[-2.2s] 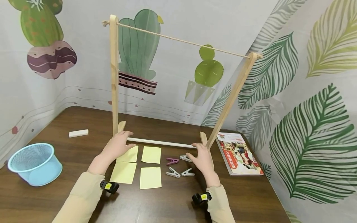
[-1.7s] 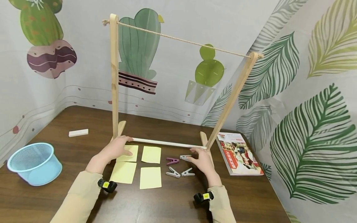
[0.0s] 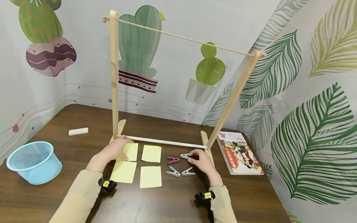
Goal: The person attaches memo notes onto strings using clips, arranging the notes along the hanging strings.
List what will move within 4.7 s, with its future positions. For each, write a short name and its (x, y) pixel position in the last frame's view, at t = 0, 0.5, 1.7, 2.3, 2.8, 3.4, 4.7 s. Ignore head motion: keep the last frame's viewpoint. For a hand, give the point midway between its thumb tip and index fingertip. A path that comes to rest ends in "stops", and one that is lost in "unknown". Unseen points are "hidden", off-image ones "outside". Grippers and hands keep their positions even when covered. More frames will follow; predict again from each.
yellow memo note: (128, 152) (128, 152) (127, 151) (126, 151) (126, 149) (131, 135) (122, 88)
gray clothespin clip: (187, 156) (188, 152) (191, 152) (190, 151) (189, 151) (183, 141) (154, 70)
left hand: (131, 152) (132, 152) (131, 145) (130, 144) (130, 143) (131, 131) (121, 85)
right hand: (190, 157) (191, 152) (192, 149) (192, 149) (191, 147) (185, 137) (159, 66)

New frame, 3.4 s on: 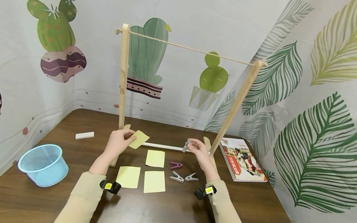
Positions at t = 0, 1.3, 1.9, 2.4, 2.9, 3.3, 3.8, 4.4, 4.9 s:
yellow memo note: (138, 139) (135, 95) (142, 68) (143, 56) stops
gray clothespin clip: (186, 146) (162, 78) (155, 30) (148, 22) (149, 26) (149, 29) (147, 33) stops
left hand: (136, 136) (129, 91) (136, 62) (137, 48) (137, 47) (137, 46) (137, 45) (138, 46) (137, 51)
right hand: (189, 143) (166, 74) (158, 24) (149, 14) (151, 16) (151, 19) (147, 24) (146, 23) (151, 18)

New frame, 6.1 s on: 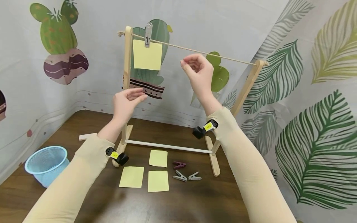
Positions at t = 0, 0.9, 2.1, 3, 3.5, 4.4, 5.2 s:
left hand: (145, 92) (157, 134) (159, 154) (159, 158) stops
right hand: (183, 60) (187, 117) (182, 151) (180, 156) (181, 156) (177, 161) (174, 167)

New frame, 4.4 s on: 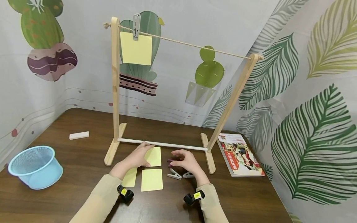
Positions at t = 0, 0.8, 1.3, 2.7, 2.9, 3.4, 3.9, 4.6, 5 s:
yellow memo note: (153, 157) (152, 157) (152, 157) (150, 154) (151, 154) (151, 153) (152, 153) (153, 151) (154, 148)
purple clothespin clip: (172, 163) (173, 161) (173, 160) (179, 151) (178, 150) (179, 150) (177, 150) (177, 148) (178, 146)
left hand: (153, 155) (153, 156) (154, 156) (152, 148) (153, 149) (153, 148) (154, 148) (154, 147) (155, 144)
right hand: (172, 158) (168, 165) (169, 162) (174, 151) (175, 151) (175, 151) (175, 150) (175, 150) (176, 147)

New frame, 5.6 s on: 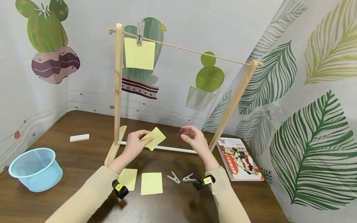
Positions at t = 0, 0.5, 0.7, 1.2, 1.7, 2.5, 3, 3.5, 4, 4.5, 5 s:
yellow memo note: (153, 139) (159, 121) (162, 112) (168, 87) (172, 69) (170, 63) stops
purple clothespin clip: (182, 133) (185, 102) (185, 85) (184, 48) (180, 33) (175, 36) (174, 41) (172, 43) stops
left hand: (154, 136) (157, 119) (160, 109) (164, 85) (167, 66) (165, 61) (164, 60) (165, 60) (164, 61) (164, 62) (162, 66)
right hand: (182, 132) (187, 99) (188, 82) (186, 42) (182, 25) (178, 25) (175, 30) (172, 34) (171, 35) (171, 33) (173, 30)

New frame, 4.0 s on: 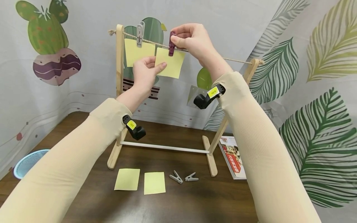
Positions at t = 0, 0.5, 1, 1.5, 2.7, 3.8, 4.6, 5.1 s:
left hand: (165, 61) (164, 62) (162, 66) (158, 72) (145, 119) (137, 155) (137, 171) (136, 177)
right hand: (171, 35) (172, 33) (173, 30) (182, 31) (181, 107) (180, 150) (177, 164) (173, 174)

